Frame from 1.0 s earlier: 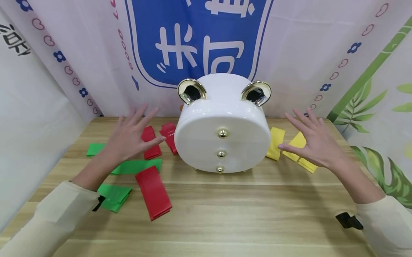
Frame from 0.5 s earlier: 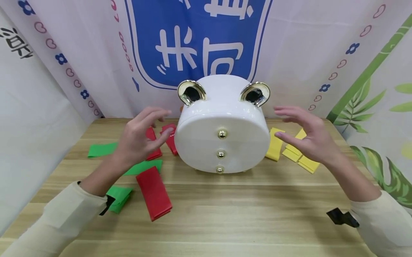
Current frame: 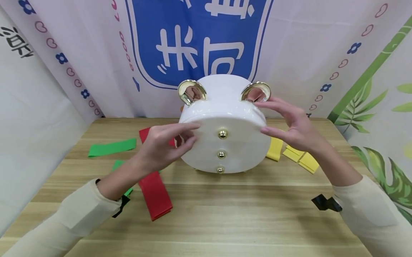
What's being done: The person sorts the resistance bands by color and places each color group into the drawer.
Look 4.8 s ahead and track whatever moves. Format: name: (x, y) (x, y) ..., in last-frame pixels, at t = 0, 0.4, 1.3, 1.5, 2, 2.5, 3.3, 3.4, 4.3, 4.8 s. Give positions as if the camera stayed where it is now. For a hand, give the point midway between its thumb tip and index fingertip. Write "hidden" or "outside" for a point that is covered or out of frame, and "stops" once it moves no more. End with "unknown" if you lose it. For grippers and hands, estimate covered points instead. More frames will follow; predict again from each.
white top drawer with gold knob: (223, 130) (223, 130) (227, 130) (227, 130) (227, 130) (227, 131) (227, 137) (227, 138) (226, 144) (226, 146)
left hand: (191, 135) (210, 138) (222, 137) (224, 137) (225, 137) (225, 139) (225, 154) (225, 155) (224, 165) (225, 169)
right hand: (252, 119) (245, 115) (246, 113) (247, 113) (248, 112) (249, 113) (248, 108) stops

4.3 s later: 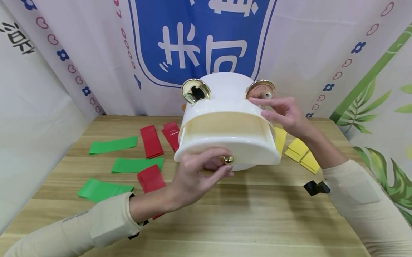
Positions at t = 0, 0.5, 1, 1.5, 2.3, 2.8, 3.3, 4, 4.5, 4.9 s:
folded red resistance band: (153, 182) (153, 182) (153, 182) (153, 182) (153, 182) (153, 182) (153, 182) (158, 192) (160, 189) (163, 179)
left hand: (226, 165) (227, 168) (226, 169) (212, 161) (159, 119) (150, 155) (147, 167) (146, 170) (150, 165) (153, 158)

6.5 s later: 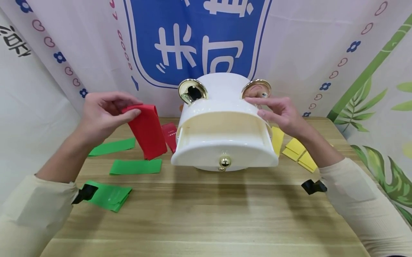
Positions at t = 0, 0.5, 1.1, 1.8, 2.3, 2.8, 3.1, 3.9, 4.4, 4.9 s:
folded red resistance band: (147, 131) (151, 115) (166, 102) (209, 102) (238, 102) (249, 108) (250, 109) (238, 119) (220, 128) (212, 132)
left hand: (136, 106) (135, 85) (152, 66) unknown

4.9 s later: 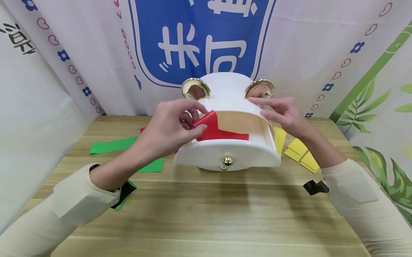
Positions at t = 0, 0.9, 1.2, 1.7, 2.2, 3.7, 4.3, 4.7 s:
folded red resistance band: (143, 130) (143, 130) (143, 130) (143, 130) (143, 130) (147, 121) (148, 103) (155, 95)
left hand: (200, 122) (184, 127) (176, 119) (154, 121) (144, 124) (136, 106) (134, 80) (140, 66)

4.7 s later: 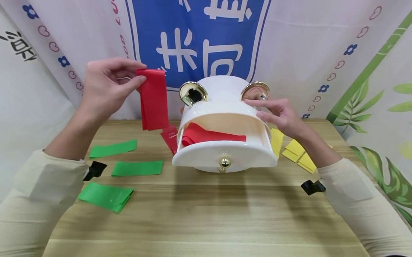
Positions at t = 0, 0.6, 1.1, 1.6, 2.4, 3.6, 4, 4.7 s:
folded red resistance band: (153, 99) (171, 87) (213, 100) (242, 108) (238, 126) (221, 127) stops
left hand: (139, 71) (154, 53) unknown

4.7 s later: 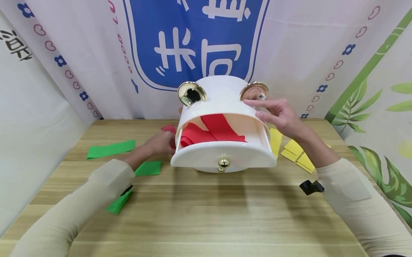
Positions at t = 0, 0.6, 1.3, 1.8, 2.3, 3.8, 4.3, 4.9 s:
folded red resistance band: (169, 131) (173, 138) (166, 125) (161, 106) (154, 93) hidden hidden (261, 118)
left hand: (172, 150) (170, 143) (155, 107) (147, 82) (140, 61) unknown

